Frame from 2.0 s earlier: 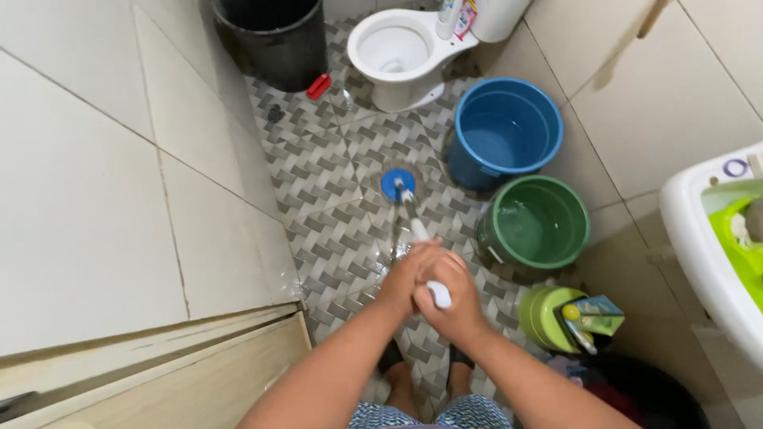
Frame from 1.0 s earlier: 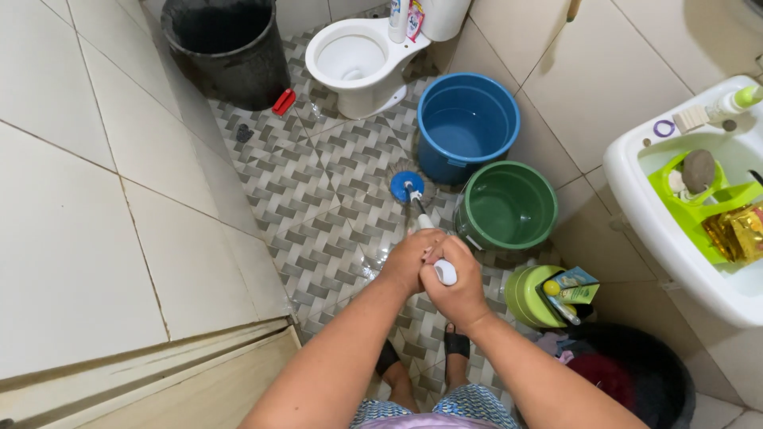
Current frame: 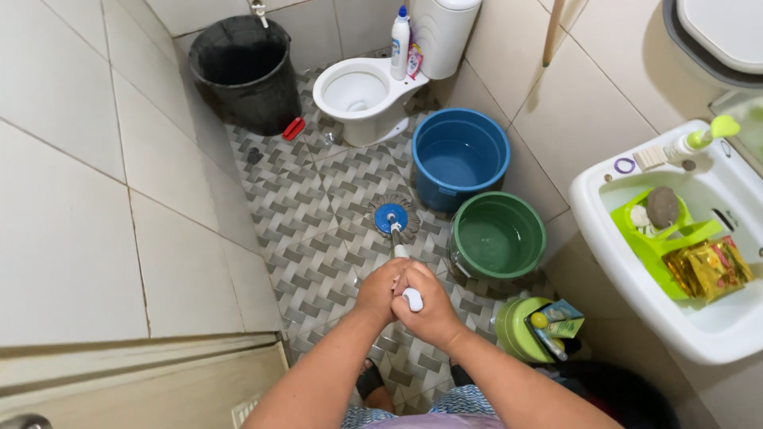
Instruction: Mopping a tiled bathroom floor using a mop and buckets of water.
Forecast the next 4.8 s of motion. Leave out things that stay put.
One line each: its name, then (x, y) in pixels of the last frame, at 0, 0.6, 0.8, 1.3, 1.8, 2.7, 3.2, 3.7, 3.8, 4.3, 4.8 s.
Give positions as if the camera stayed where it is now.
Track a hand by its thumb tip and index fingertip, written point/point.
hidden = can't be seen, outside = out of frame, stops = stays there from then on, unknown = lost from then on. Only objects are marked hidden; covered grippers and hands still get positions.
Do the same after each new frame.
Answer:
spin mop with blue head and white handle: (399, 249) (409, 321) (396, 332) (388, 392) (366, 391) (410, 382) (390, 330) (427, 297) (421, 287) (437, 296) (399, 256)
left hand: (414, 287)/(415, 267) (469, 336)/(460, 325) (446, 355)/(437, 338) (448, 385)/(431, 368) (418, 391)/(404, 373) (463, 392)/(449, 371) (432, 341)/(429, 324) (444, 310)/(453, 297) (437, 298)/(439, 284) (472, 331)/(460, 303) (410, 299)/(420, 287)
right hand: (399, 299)/(402, 293) (470, 357)/(471, 351) (453, 384)/(448, 378) (452, 415)/(454, 410) (432, 421)/(430, 418) outside (442, 383)/(443, 377) (465, 354)/(467, 350) (459, 340)/(457, 331) (454, 350)/(458, 346) (395, 318)/(398, 311)

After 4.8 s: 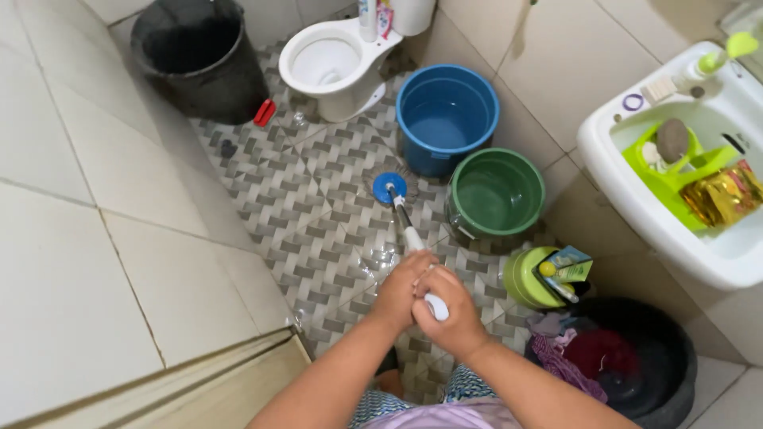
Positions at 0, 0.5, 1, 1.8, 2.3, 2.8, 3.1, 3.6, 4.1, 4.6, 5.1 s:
spin mop with blue head and white handle: (411, 236) (412, 253) (410, 259) (438, 206) (438, 154) (501, 157) (486, 175) (411, 117) (379, 116) (384, 151) (367, 164)
left hand: (429, 278)/(436, 263) (431, 308)/(436, 286) (430, 307)/(438, 296) (457, 254)/(465, 238) (478, 201)/(488, 198) (477, 183)/(490, 180) (462, 195)/(479, 191) (437, 196)/(457, 196) (341, 174)/(358, 191) (351, 192)/(356, 192) (329, 194)/(333, 195)
right hand: (420, 301)/(423, 294) (409, 322)/(413, 317) (398, 308)/(403, 306) (441, 243)/(446, 239) (471, 161)/(479, 160) (485, 116)/(492, 127) (472, 145)/(488, 131) (447, 151)/(448, 148) (346, 118)/(357, 113) (345, 144)/(350, 140) (312, 149)/(318, 143)

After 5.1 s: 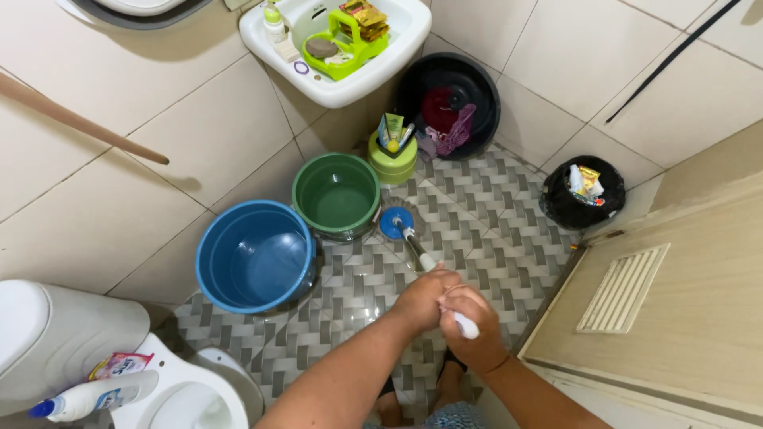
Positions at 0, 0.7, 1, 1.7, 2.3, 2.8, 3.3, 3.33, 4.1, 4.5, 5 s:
spin mop with blue head and white handle: (426, 260) (423, 245) (420, 235) (424, 233) (449, 226) (467, 221) (483, 216) (486, 219) (496, 230) (512, 222) (508, 215)
left hand: (452, 301)/(453, 296) (445, 288)/(448, 276) (436, 280)/(437, 263) (442, 276)/(447, 262) (458, 280)/(462, 247) (481, 274)/(485, 250) (492, 262)/(496, 251) (495, 264)/(499, 251) (497, 279)/(502, 252) (486, 264)/(489, 240) (542, 279)/(541, 249)
right hand: (446, 310)/(443, 302) (433, 299)/(432, 291) (423, 291)/(422, 284) (433, 289)/(433, 280) (455, 280)/(454, 273) (477, 263)/(478, 256) (497, 256)/(499, 251) (498, 257)/(500, 253) (489, 271)/(493, 264) (509, 270)/(513, 264) (482, 273)/(495, 245)

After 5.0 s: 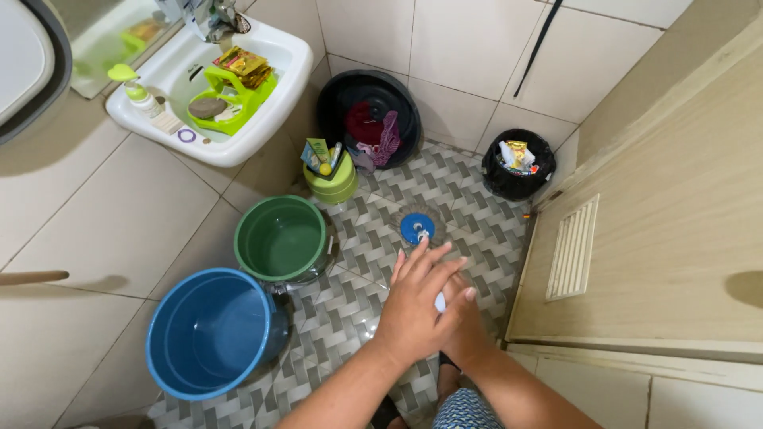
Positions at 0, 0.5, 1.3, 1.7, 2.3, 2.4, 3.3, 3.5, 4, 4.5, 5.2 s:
spin mop with blue head and white handle: (423, 237) (447, 192) (481, 138) (482, 136) (496, 153) (492, 156) (474, 238) (476, 254) (494, 262) (524, 267) (542, 275)
left hand: (468, 296)/(461, 263) (473, 230)/(478, 213) (508, 158)/(515, 149) (504, 163)/(508, 147) (521, 187)/(525, 172) (515, 190)/(516, 176) (491, 292)/(493, 267) (502, 305)/(505, 276) (504, 316)/(518, 293) (537, 316)/(553, 291) (575, 328)/(584, 303)
right hand: (419, 300)/(423, 268) (444, 250)/(445, 238) (473, 195)/(473, 183) (470, 191)/(473, 175) (486, 208)/(490, 190) (478, 209)/(482, 195) (458, 288)/(462, 269) (462, 299)/(474, 277) (475, 306)/(481, 290) (504, 304)/(510, 287) (526, 320)/(536, 305)

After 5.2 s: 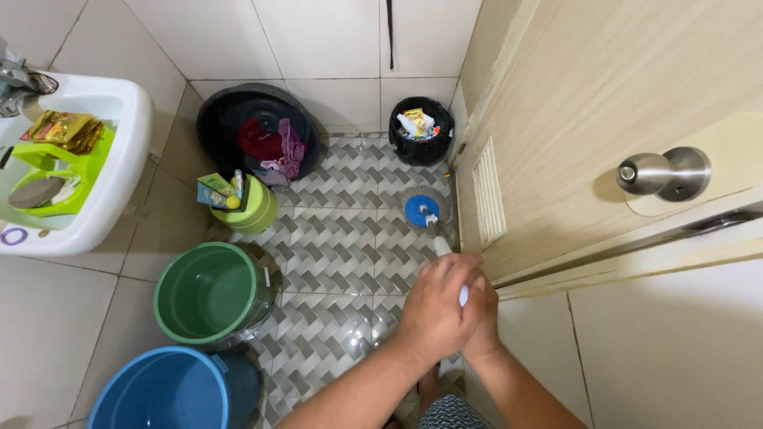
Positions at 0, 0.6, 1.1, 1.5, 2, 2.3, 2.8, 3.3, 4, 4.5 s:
spin mop with blue head and white handle: (441, 243) (441, 240) (435, 280) (424, 274) (380, 285) (349, 294) (282, 340) (379, 302) (412, 237) (391, 261)
left hand: (478, 285)/(479, 258) (464, 287)/(464, 258) (449, 328)/(456, 316) (449, 315)/(444, 305) (405, 328)/(408, 320) (381, 333)/(378, 323) (344, 376)/(343, 356) (448, 333)/(448, 315) (442, 284)/(445, 268) (441, 313)/(443, 295)
right hand: (446, 289)/(450, 271) (432, 287)/(441, 267) (437, 345)/(438, 346) (432, 327)/(432, 324) (386, 357)/(388, 353) (357, 363)/(357, 359) (316, 406)/(308, 406) (413, 332)/(415, 336) (415, 279)/(422, 280) (422, 303)/(430, 328)

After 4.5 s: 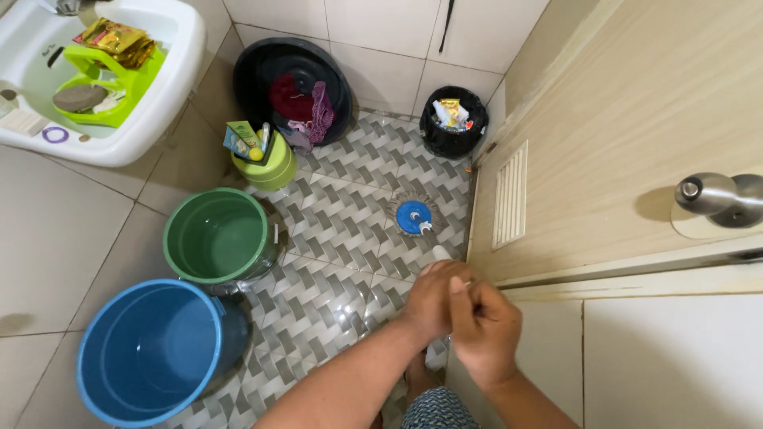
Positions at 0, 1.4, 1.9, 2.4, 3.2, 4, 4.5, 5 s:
spin mop with blue head and white handle: (429, 238) (350, 204) (314, 213) (360, 292) (458, 312) (485, 271) (499, 318) (489, 264)
left hand: (466, 299)/(472, 282) (388, 236)/(382, 224) (354, 251)/(349, 234) (404, 336)/(408, 326) (468, 379)/(479, 348) (492, 319)/(492, 298) (510, 372)/(508, 352) (501, 310)/(499, 296)
right hand: (457, 283)/(460, 309) (362, 243)/(387, 250) (317, 262)/(342, 267) (341, 327)/(368, 350) (441, 364)/(461, 397) (478, 296)/(491, 316) (502, 355)/(513, 381) (484, 289)/(494, 309)

